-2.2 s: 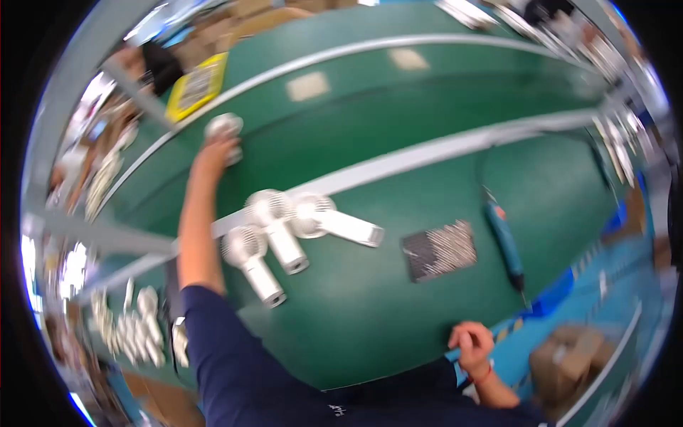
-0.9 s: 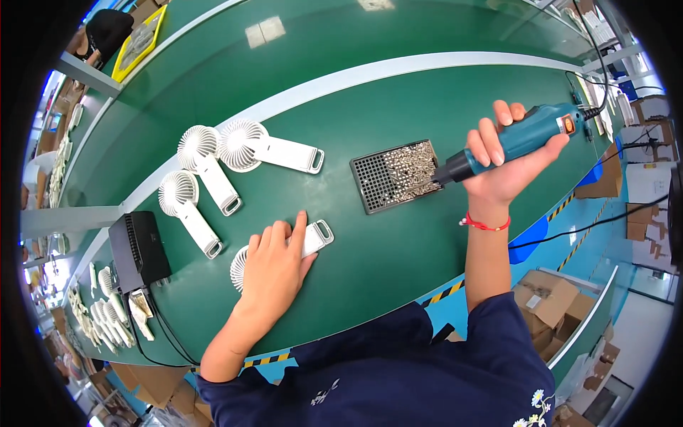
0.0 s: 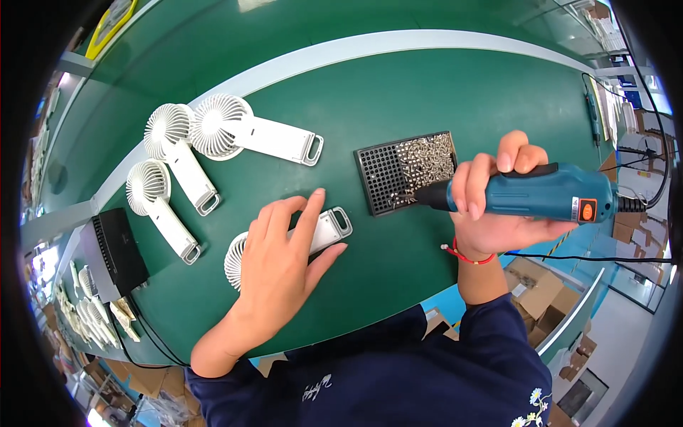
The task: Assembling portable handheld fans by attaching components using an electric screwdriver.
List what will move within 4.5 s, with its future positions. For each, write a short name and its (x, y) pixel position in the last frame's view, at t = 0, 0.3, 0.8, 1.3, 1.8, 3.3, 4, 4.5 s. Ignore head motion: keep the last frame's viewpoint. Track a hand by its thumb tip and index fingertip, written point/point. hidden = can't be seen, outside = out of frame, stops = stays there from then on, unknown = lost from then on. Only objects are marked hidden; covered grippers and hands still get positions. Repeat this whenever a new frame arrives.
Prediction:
teal electric screwdriver: (523, 194) (527, 201) (504, 182) (502, 188) (520, 193) (495, 195) (525, 199) (540, 208)
white handheld fan: (286, 246) (277, 256) (273, 252) (275, 249) (258, 277) (277, 250) (278, 247) (295, 246)
left hand: (329, 246)/(320, 194) (349, 257)/(361, 232) (341, 255)/(338, 243) (345, 254)/(338, 246) (369, 255)/(356, 247) (326, 237)/(335, 210) (329, 236)/(333, 210) (336, 245)/(341, 215)
right hand: (580, 233)/(526, 169) (607, 207)/(557, 175) (577, 188)/(508, 154) (569, 192)/(504, 158) (580, 207)/(547, 177) (556, 311)/(404, 180) (600, 299)/(499, 182) (589, 265)/(532, 174)

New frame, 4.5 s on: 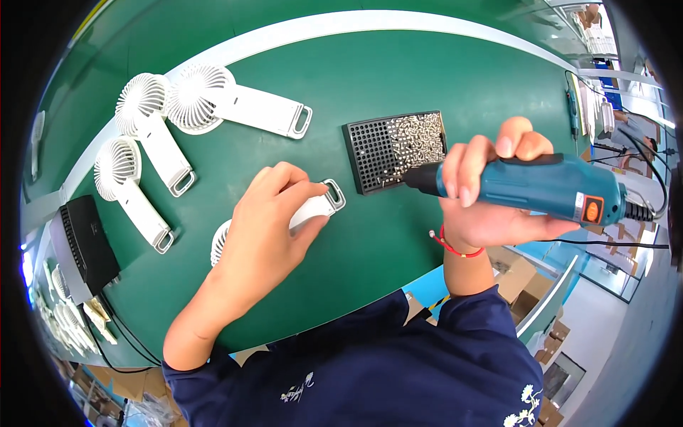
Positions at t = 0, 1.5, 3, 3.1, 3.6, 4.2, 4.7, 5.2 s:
teal electric screwdriver: (523, 187) (481, 273) (518, 176) (524, 193) (507, 179) (537, 177) (545, 187) (518, 170)
white handheld fan: (275, 222) (269, 226) outside outside outside outside outside hidden
white handheld fan: hidden hidden hidden hidden (70, 88) (158, 177) (249, 228) (258, 230)
left hand: (316, 223)/(322, 190) (323, 231)/(331, 214) (185, 6)/outside (130, 10)/outside (74, 94)/(72, 84) (147, 212)/(140, 156) (280, 237)/(273, 193) (301, 232)/(298, 190)
right hand: (578, 241)/(527, 148) (502, 289)/(467, 287) (558, 185)/(520, 158) (568, 196)/(534, 170) (539, 194)/(502, 164) (561, 204)/(541, 157) (581, 230)/(558, 153) (562, 242)/(526, 130)

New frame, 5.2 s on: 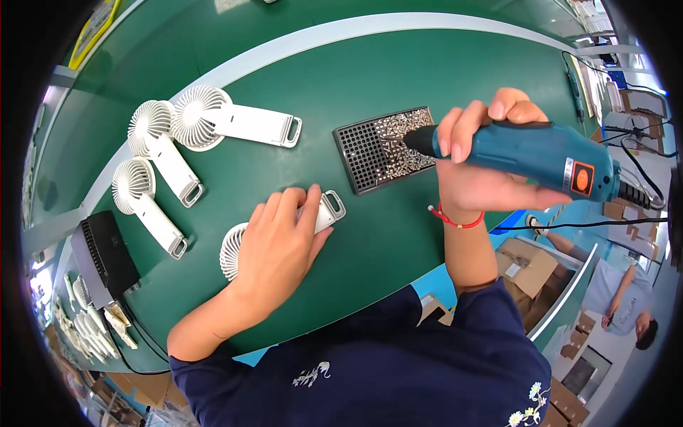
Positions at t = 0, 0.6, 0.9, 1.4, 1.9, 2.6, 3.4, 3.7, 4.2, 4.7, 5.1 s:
teal electric screwdriver: (518, 155) (529, 189) (497, 190) (462, 239) (428, 216) (497, 140) (529, 194) (503, 215) (508, 221) (459, 273) (437, 284)
left hand: (321, 231)/(317, 191) (340, 230)/(348, 185) (335, 237)/(331, 230) (322, 228)/(325, 203) (323, 224)/(325, 198) (324, 226)/(324, 200) (330, 228)/(329, 198) (341, 242)/(339, 227) (338, 246)/(337, 235) (327, 236)/(333, 216) (326, 227)/(334, 196)
right hand: (570, 222)/(519, 114) (615, 211)/(576, 155) (589, 207)/(510, 169) (529, 319)/(419, 199) (514, 320)/(344, 179) (571, 199)/(494, 98) (612, 236)/(566, 155) (602, 244)/(533, 189) (596, 244)/(532, 197) (494, 350)/(408, 230) (425, 284)/(382, 234)

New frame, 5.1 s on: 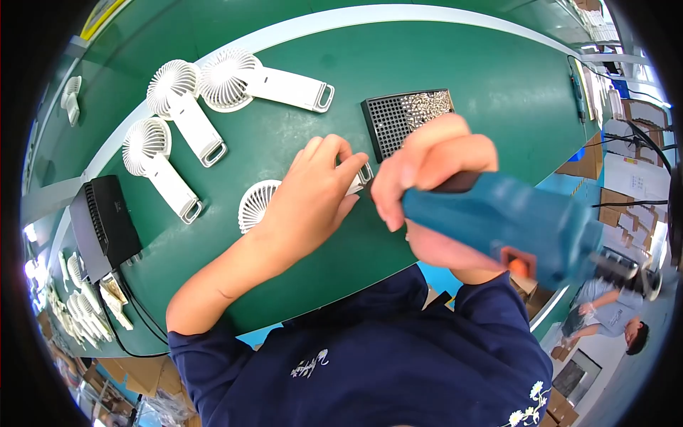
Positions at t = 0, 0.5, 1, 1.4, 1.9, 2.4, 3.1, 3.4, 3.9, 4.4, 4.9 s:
teal electric screwdriver: (491, 219) (531, 157) (513, 150) (508, 136) (521, 149) (521, 136) (524, 173) (495, 188) (466, 174) (517, 140) (551, 169)
white handheld fan: (303, 192) outside outside stops
white handheld fan: (72, 99) (72, 99) (72, 99) (90, 72) (295, 194) (308, 191) (302, 192) (302, 193) (300, 192) (304, 189) (308, 185)
left hand: (350, 195)/(361, 164) (268, 11)/(296, 0) (105, 63)/(122, 33) (84, 87)/(90, 64) (315, 208)/(319, 155) (348, 201)/(344, 153) (369, 209)/(360, 201) (350, 194)/(352, 174) (350, 193)/(353, 171) (348, 194)/(349, 173) (364, 189)/(366, 162)
right hand: (481, 218)/(439, 175) (581, 187)/(544, 135) (565, 171)/(522, 130) (549, 170)/(496, 121) (563, 195)/(523, 114) (571, 190)/(524, 103) (591, 195)/(523, 153) (542, 257)/(449, 151) (554, 224)/(452, 129) (571, 202)/(511, 104) (607, 219)/(555, 142)

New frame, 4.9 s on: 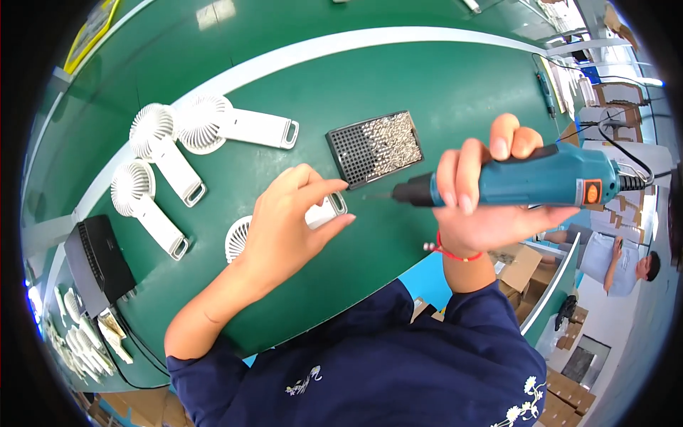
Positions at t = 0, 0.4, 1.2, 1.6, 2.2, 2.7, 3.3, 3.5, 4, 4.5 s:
teal electric screwdriver: (518, 180) (497, 198) (470, 229) (443, 240) (502, 179) (490, 177) (511, 180) (493, 181) (513, 183) (499, 210)
white handheld fan: (285, 223) (290, 245) (283, 235) (282, 234) (280, 229) (214, 8) outside outside hidden hidden
white handheld fan: (234, 125) (234, 125) (234, 125) (234, 125) (234, 125) (234, 125) (257, 168) (275, 214) (285, 223) (282, 225)
left hand: (341, 220)/(339, 194) (339, 239)/(339, 229) (329, 238)/(336, 214) (324, 234)/(336, 214) (317, 227)/(333, 194) (216, 36)/(246, 20) (286, 188)/(296, 156) (308, 220)/(311, 186) (347, 226)/(346, 193) (350, 247)/(347, 237)
right hand: (581, 217)/(518, 154) (553, 223)/(473, 180) (525, 282)/(423, 193) (436, 268)/(391, 211) (559, 203)/(519, 157) (535, 187)/(496, 155) (551, 220)/(513, 150) (540, 216)/(484, 148) (580, 201)/(537, 156) (554, 211)/(487, 209)

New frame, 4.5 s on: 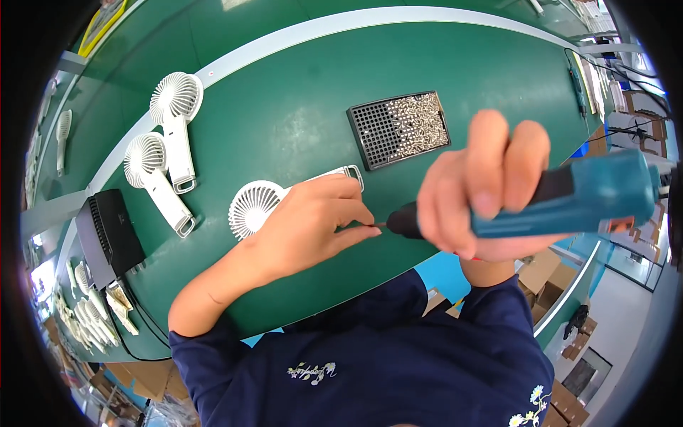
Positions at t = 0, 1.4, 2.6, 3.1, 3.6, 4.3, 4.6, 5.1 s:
teal electric screwdriver: (534, 206) (529, 165) (537, 198) (515, 214) (472, 231) (529, 157) (508, 144) (503, 150)
white handheld fan: (293, 200) (293, 198) (294, 200) (294, 198) (293, 200) (295, 182) outside outside
white handheld fan: (63, 139) (63, 139) (63, 139) (63, 139) (63, 139) (63, 139) (63, 139) (110, 61)
left hand: (366, 229)/(363, 218) (342, 198)/(343, 178) (362, 220)/(362, 211) (354, 209)/(354, 196) (343, 204)/(351, 183) (330, 195)/(358, 165) (237, 12)/(268, 2) (111, 84)/(119, 47)
right hand: (594, 216)/(521, 203) (598, 223)/(534, 116) (612, 233)/(549, 175) (580, 267)/(482, 173) (432, 234)/(389, 186) (581, 194)/(537, 125) (559, 162)/(515, 118) (552, 160)/(508, 132)

